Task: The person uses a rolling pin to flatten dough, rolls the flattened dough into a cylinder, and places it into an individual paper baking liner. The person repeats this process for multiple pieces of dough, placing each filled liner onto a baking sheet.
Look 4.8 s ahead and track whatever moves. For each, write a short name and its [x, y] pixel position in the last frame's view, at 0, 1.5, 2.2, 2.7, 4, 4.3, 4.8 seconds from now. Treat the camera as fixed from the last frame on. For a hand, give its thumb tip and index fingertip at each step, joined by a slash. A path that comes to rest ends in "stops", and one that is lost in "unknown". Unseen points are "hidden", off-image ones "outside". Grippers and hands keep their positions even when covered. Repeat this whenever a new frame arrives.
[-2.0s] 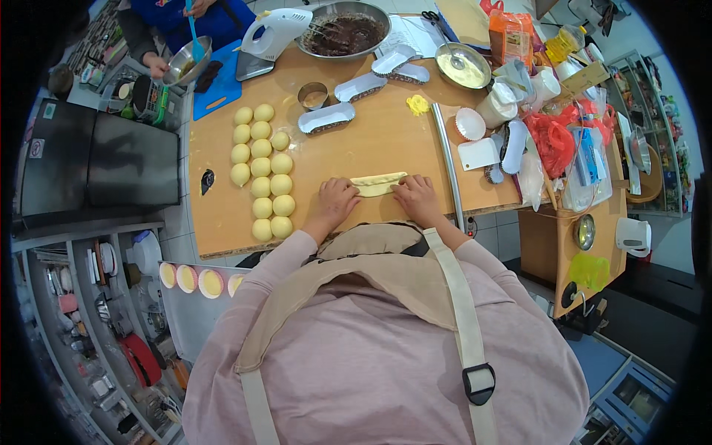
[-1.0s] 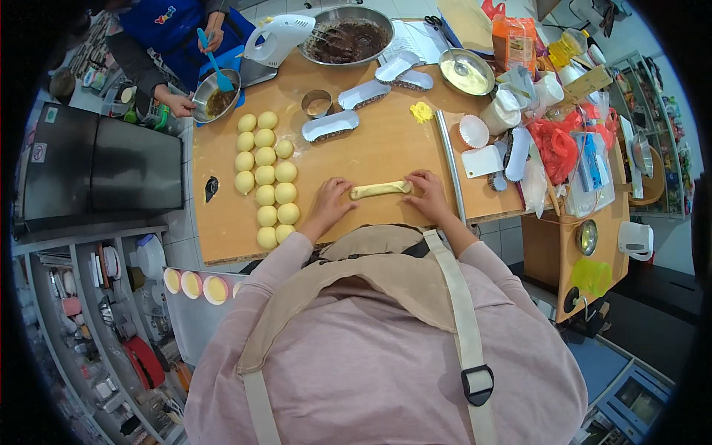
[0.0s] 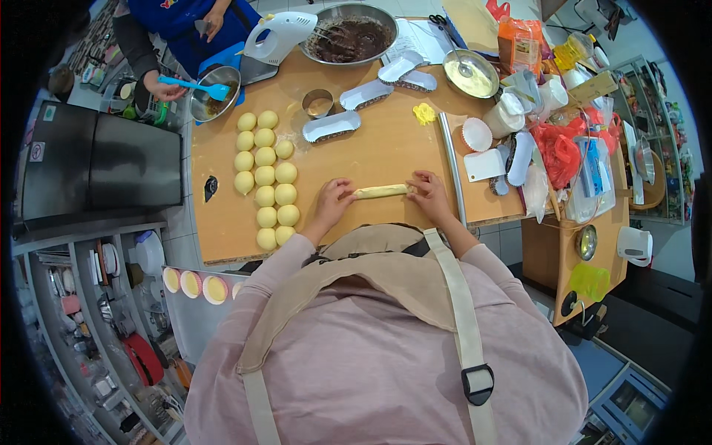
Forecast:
left hand: [355, 196]/[352, 189] [374, 186]/[370, 185] [377, 186]/[374, 183] [362, 188]/[360, 186] [352, 192]/[349, 188] [352, 194]/[349, 186] [363, 200]/[360, 188]
right hand: [409, 195]/[408, 184] [395, 182]/[396, 181] [392, 182]/[391, 178] [401, 180]/[401, 176] [414, 186]/[413, 179] [414, 185]/[413, 179] [406, 195]/[406, 181]

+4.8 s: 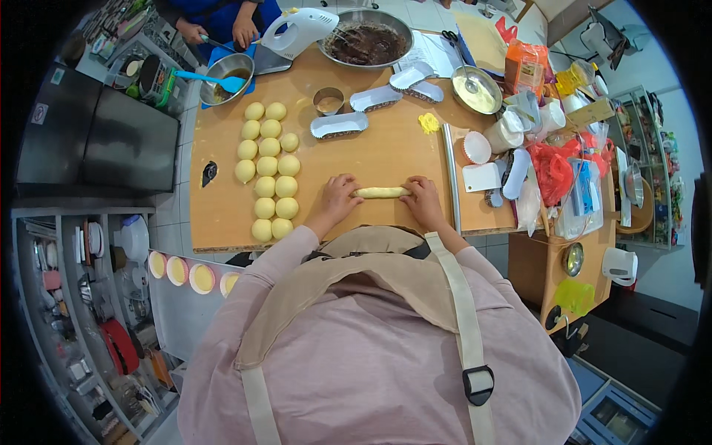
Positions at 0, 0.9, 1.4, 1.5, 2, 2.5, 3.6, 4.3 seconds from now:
yellow dough roll: [382, 192] [373, 164] [342, 124] [341, 125] [342, 130] [334, 128] [342, 132] [355, 160]
oblong paper baking liner: [339, 125] [339, 125] [339, 125] [339, 125] [339, 125] [332, 126] [340, 129] [355, 161]
left hand: [361, 201]/[359, 188] [354, 172]/[355, 165] [323, 124]/[328, 109] [322, 126]/[327, 111] [325, 139]/[327, 129] [323, 141]/[319, 129] [326, 136]/[319, 124] [323, 153]/[326, 155]
right hand: [403, 200]/[404, 186] [392, 169]/[391, 157] [363, 126]/[355, 105] [359, 127]/[352, 111] [361, 132]/[357, 125] [354, 137]/[349, 127] [367, 130]/[369, 125] [381, 152]/[378, 146]

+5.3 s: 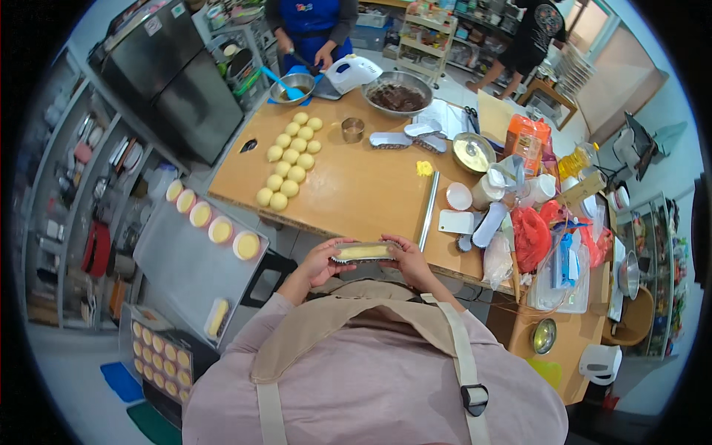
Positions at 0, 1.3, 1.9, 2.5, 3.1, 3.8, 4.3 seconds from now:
yellow dough roll: [363, 253] [211, 303] [213, 305] [208, 304] hidden hidden hidden
oblong paper baking liner: [363, 254] [212, 305] [213, 306] [209, 306] hidden hidden hidden
metal rolling pin: [429, 211] [429, 211] [429, 211] [429, 211] [434, 211] [453, 236] [447, 223]
left hand: [340, 249]/[351, 240] [197, 306]/[204, 308] [204, 310]/[204, 310] [200, 295]/[189, 282] [254, 231]/[249, 210] [272, 169]/[282, 154] [276, 170]/[287, 155]
right hand: [389, 246]/[382, 236] [269, 255]/[270, 251] [290, 252]/[290, 250] [369, 255]/[375, 245] [420, 248]/[437, 230] [428, 273]/[445, 264] [424, 263]/[442, 253]

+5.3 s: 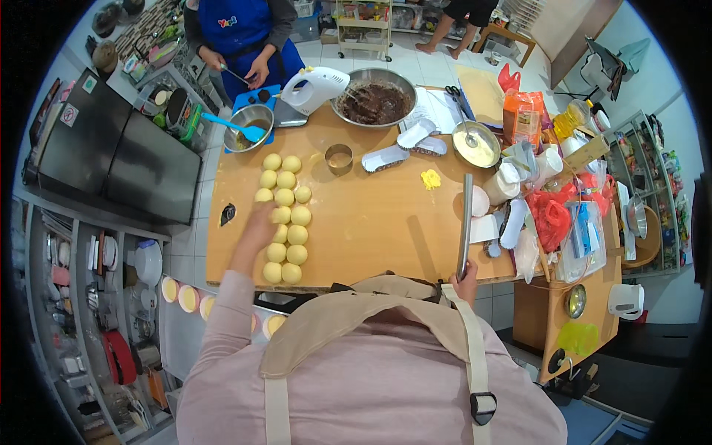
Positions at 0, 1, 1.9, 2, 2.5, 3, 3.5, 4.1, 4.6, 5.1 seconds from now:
metal rolling pin: [465, 228] [401, 236] [398, 255] [398, 258] [398, 271] [401, 261] [396, 238] [398, 233] [400, 248] [398, 258]
left hand: [277, 223]/[279, 206] [383, 258]/[376, 224] [366, 249]/[355, 225] [366, 257]/[356, 232] [357, 286]/[357, 262] [357, 275]/[358, 254] [358, 221]/[349, 200] [365, 227]/[357, 208] [364, 232]/[355, 209] [365, 240]/[355, 219]
right hand: [454, 274]/[467, 260] [436, 267]/[435, 250] [409, 248]/[418, 226] [409, 254]/[418, 230] [418, 278]/[414, 261] [419, 266]/[416, 251] [414, 223]/[418, 203] [416, 234]/[422, 223] [416, 240]/[425, 242] [415, 247]/[424, 228]

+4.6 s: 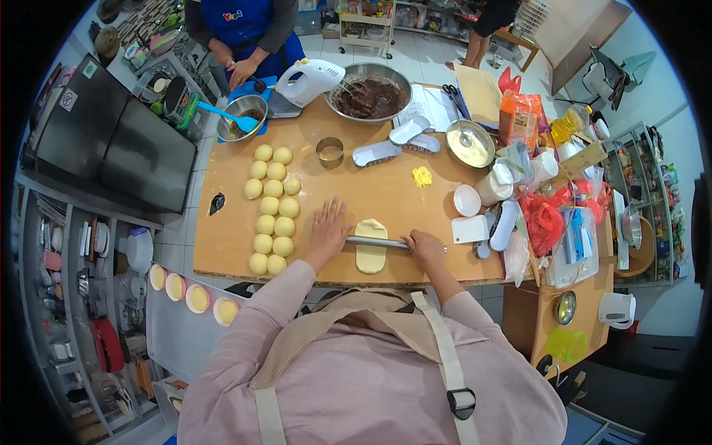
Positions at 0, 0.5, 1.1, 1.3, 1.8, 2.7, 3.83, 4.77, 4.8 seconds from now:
yellow dough piece: [372, 246] [372, 244] [372, 246] [372, 247] [370, 244] [370, 243] [371, 248] [374, 265] [374, 266]
metal rolling pin: [387, 244] [383, 265] [382, 283] [384, 257] [386, 197] [398, 189] [459, 230] [451, 247] [451, 247]
left hand: [351, 226]/[343, 202] [352, 234]/[343, 212] [346, 282]/[347, 258] [350, 255]/[347, 231] [351, 200]/[342, 174] [363, 204]/[355, 176] [389, 224]/[376, 217] [408, 265]/[395, 247] [408, 266]/[395, 248]
right hand: [404, 236]/[414, 239] [403, 243]/[413, 224] [413, 274]/[410, 263] [410, 254]/[410, 239] [405, 203]/[414, 181] [400, 223]/[408, 214] [437, 267]/[447, 261] [407, 251]/[409, 242] [403, 251]/[403, 243]

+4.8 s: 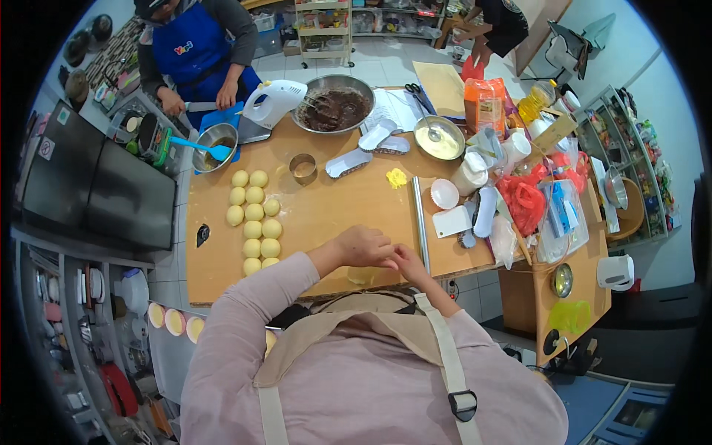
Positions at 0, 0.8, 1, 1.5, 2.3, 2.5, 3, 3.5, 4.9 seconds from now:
yellow dough piece: [360, 274] [367, 230] [372, 212] [354, 221] [355, 247] stops
left hand: [394, 268]/[378, 253] [353, 268]/[339, 251] [344, 259]/[320, 227] [329, 221]/[339, 218] [334, 248]/[327, 242] [329, 249]/[318, 234] [342, 275]/[332, 244] [339, 273]/[324, 243] [349, 272]/[345, 244]
right hand: [388, 255]/[388, 247] [392, 198]/[376, 205] [380, 189]/[368, 195] [372, 203]/[365, 205] [380, 241]/[389, 230] [381, 242]/[391, 224] [376, 263]/[382, 231] [384, 261]/[383, 238] [374, 257]/[369, 240]

